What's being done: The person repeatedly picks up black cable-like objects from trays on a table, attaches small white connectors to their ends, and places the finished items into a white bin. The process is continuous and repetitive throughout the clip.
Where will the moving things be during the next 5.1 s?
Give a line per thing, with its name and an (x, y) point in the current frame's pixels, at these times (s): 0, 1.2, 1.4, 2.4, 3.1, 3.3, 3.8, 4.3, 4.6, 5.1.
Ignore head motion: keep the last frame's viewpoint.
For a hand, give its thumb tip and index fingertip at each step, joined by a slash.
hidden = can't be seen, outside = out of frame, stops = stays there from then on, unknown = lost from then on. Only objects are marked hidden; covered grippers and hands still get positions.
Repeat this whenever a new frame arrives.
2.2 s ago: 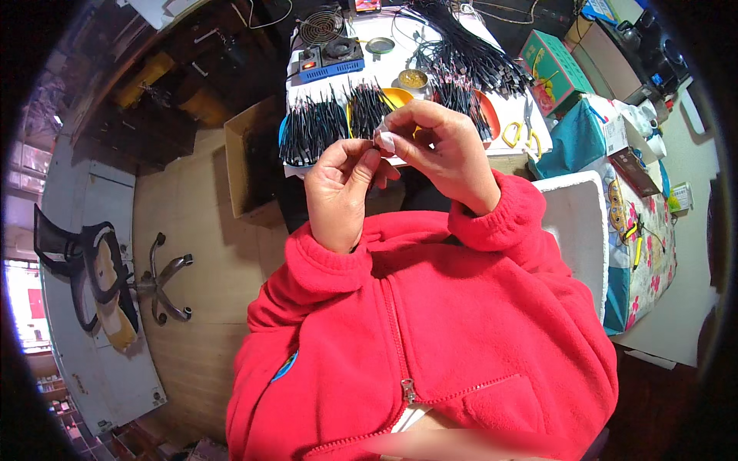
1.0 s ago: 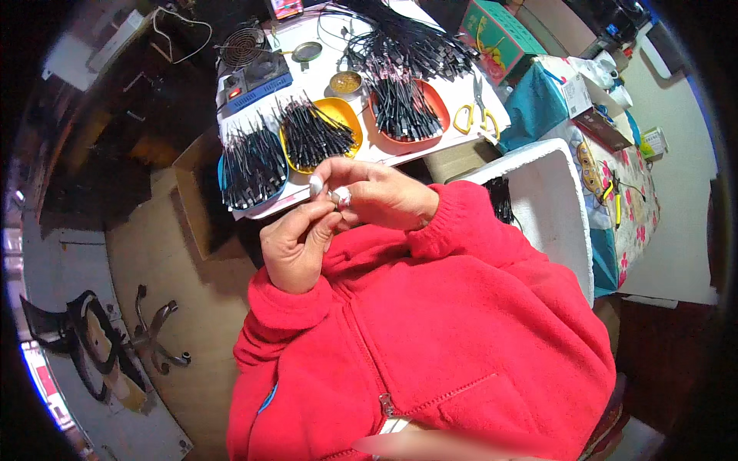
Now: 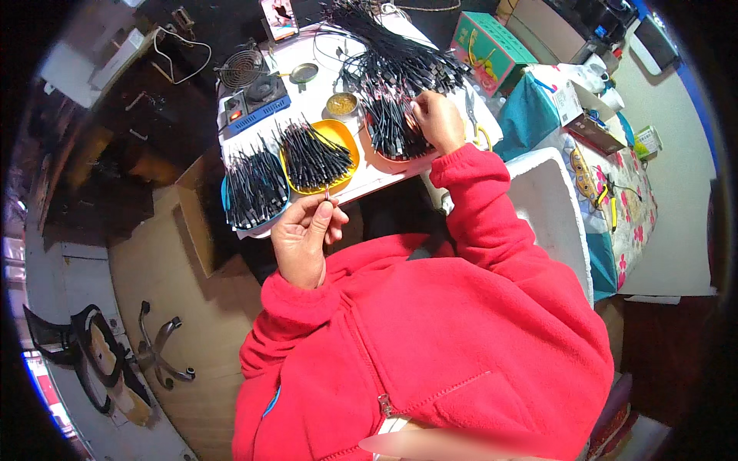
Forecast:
bunch of short black cables: (329, 199) (338, 200) (335, 199) (324, 190) (225, 152) (260, 195) (285, 208) (301, 213) (316, 219) (327, 227)
long black USB cable: hidden hidden hidden hidden (294, 268) (313, 321) (341, 321) (354, 304) (351, 298) (347, 295)
left hand: (326, 206)/(330, 199) (335, 207)/(339, 199) (333, 210)/(340, 200) (323, 195)/(331, 192) (224, 164)/(233, 152) (254, 235)/(260, 219) (281, 222)/(293, 210) (297, 232)/(302, 213) (310, 231)/(317, 211) (320, 235)/(332, 223)
right hand: (411, 103)/(416, 102) (349, 196)/(348, 193) (351, 192)/(342, 191) (370, 56)/(371, 51) (358, 242)/(355, 234) (347, 187)/(333, 176) (305, 208)/(306, 197) (333, 219)/(320, 209) (337, 201)/(322, 192) (335, 214)/(320, 210)

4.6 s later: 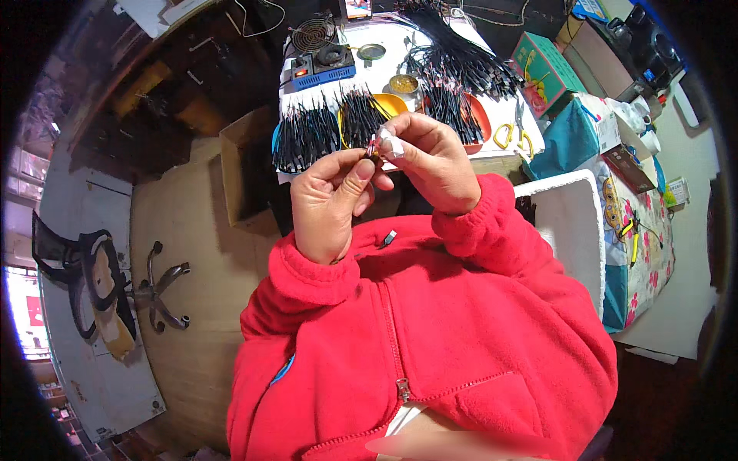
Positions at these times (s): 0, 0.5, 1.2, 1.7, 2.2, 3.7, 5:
bunch of short black cables: (372, 157) (381, 166) (377, 167) (381, 170) (383, 178) (394, 208) (386, 205)
long black USB cable: (387, 240) (385, 236) (382, 224) (379, 224) (380, 230) hidden hidden
left hand: (366, 164)/(375, 151) (374, 172)/(385, 165) (371, 172)/(382, 164) (378, 179)/(386, 169) (377, 182)/(387, 176) (389, 216)/(392, 211) (376, 212)/(380, 203)
right hand: (397, 143)/(384, 134) (393, 154)/(378, 149) (391, 154)/(379, 156) (390, 159)/(367, 156) (388, 168)/(377, 145) (416, 210)/(415, 197) (400, 208)/(400, 196)

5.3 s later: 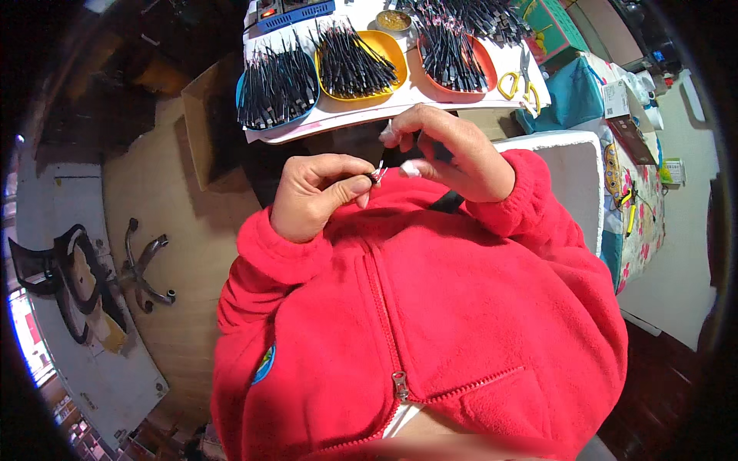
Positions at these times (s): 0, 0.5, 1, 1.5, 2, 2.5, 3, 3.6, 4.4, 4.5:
bunch of short black cables: (376, 176) (371, 193) (379, 187) (381, 177) (383, 178) (395, 179) (391, 134) (372, 67) (352, 13) (345, 11)
left hand: (365, 181)/(375, 176) (360, 198)/(373, 186) (369, 187)/(382, 175) (373, 184)/(379, 172) (371, 180)/(383, 172) (384, 184)/(395, 171) (380, 141)/(388, 130) (376, 21)/(380, 19) (353, 13)/(356, 8) (343, 10)/(345, 5)
right hand: (407, 166)/(397, 142) (432, 134)/(431, 123) (402, 178)/(398, 167) (413, 172)/(408, 157) (409, 167)/(404, 148) (411, 180)/(413, 169) (404, 141)/(408, 125) (410, 132)/(399, 122) (407, 139)/(397, 131) (407, 139)/(397, 132)

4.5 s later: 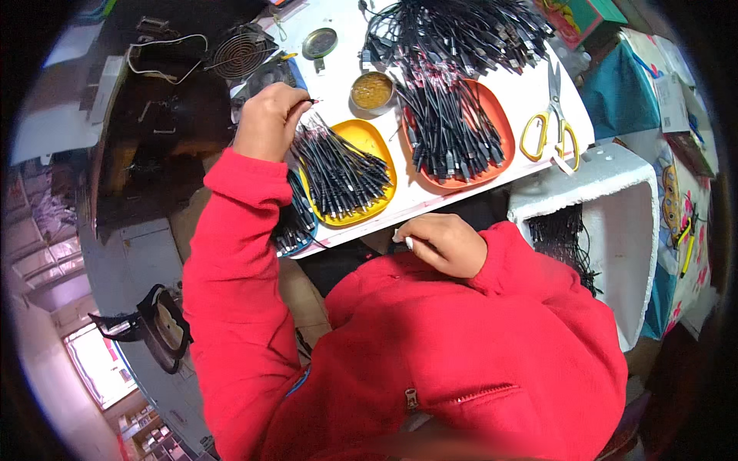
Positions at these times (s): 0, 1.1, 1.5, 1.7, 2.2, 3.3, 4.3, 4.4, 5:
bunch of short black cables: (309, 103) (267, 83) (256, 90) (246, 149) (669, 333) hidden hidden hidden hidden
long black USB cable: (321, 245) (322, 253) (334, 260) hidden hidden hidden hidden hidden hidden
short black cable: hidden hidden hidden hidden hidden (270, 196) (307, 277) (305, 289) (322, 318)
short black cable: hidden hidden hidden hidden hidden hidden (306, 248) (313, 276) (328, 322)
left hand: (307, 103)/(306, 95) (259, 83)/(260, 81) (248, 96)/(246, 89) (239, 161)/(246, 148) (264, 284)/(253, 232) (271, 193)/(270, 199) (278, 253)/(287, 246) (275, 266)/(285, 261) (300, 317)/(320, 309)
right hand: (413, 244)/(402, 237) (410, 244)/(402, 238) (412, 247)/(404, 240) (385, 247)/(372, 231) (632, 353)/(614, 333) (416, 198)/(427, 192) (353, 271)/(360, 261) (350, 299)/(354, 288) (358, 334)/(365, 320)

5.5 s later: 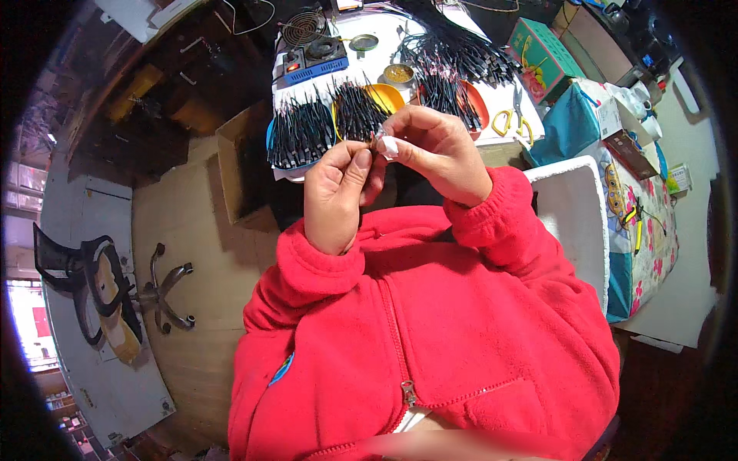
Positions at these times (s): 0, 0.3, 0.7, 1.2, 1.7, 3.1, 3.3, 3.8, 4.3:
short black cable: (374, 150) (370, 193) (376, 180) (376, 148) (373, 144) (389, 149) (376, 149) (398, 163) (400, 164)
left hand: (365, 151)/(380, 157) (365, 158)/(382, 172) (366, 161)/(387, 166) (373, 155)/(380, 152) (372, 149)/(380, 148) (385, 155)/(390, 153) (375, 155)/(381, 154) (388, 162)/(397, 159) (393, 162)/(402, 167)
right hand: (387, 147)/(383, 141) (393, 150)/(388, 147) (394, 147)/(383, 147) (442, 105)/(441, 102) (475, 97)/(484, 101) (407, 152)/(407, 142) (462, 112)/(451, 109) (416, 158)/(419, 147) (425, 157)/(418, 152)

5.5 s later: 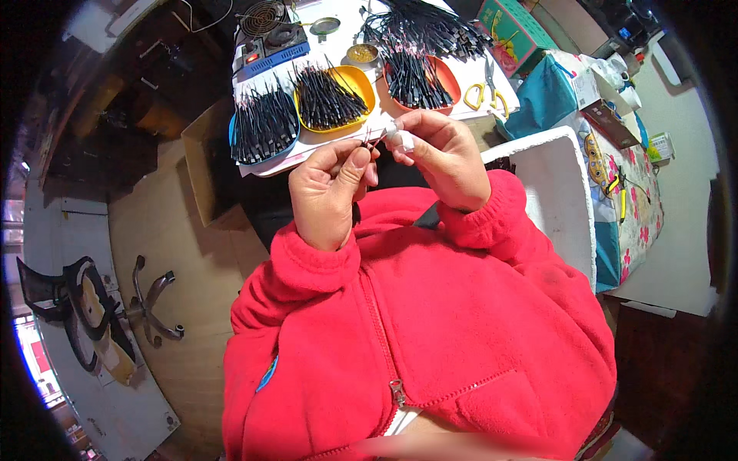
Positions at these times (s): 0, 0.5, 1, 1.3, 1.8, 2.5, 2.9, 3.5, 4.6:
short black cable: (368, 146) (369, 147) (368, 147) (368, 146) (381, 157) (382, 157) (380, 155) (393, 173) (334, 129)
left hand: (364, 152)/(371, 149) (362, 153)/(375, 151) (364, 156)/(357, 141) (367, 154)/(364, 141) (375, 162)/(384, 167) (372, 159)/(384, 168) (368, 158)/(384, 163) (388, 179)/(397, 180) (331, 132)/(342, 138)
right hand: (402, 142)/(391, 130) (394, 146)/(393, 138) (391, 147)/(391, 138) (396, 153)/(399, 133) (407, 154)/(409, 143) (408, 166)/(412, 159) (395, 160)/(391, 145) (407, 162)/(392, 157) (433, 1)/(440, 0)

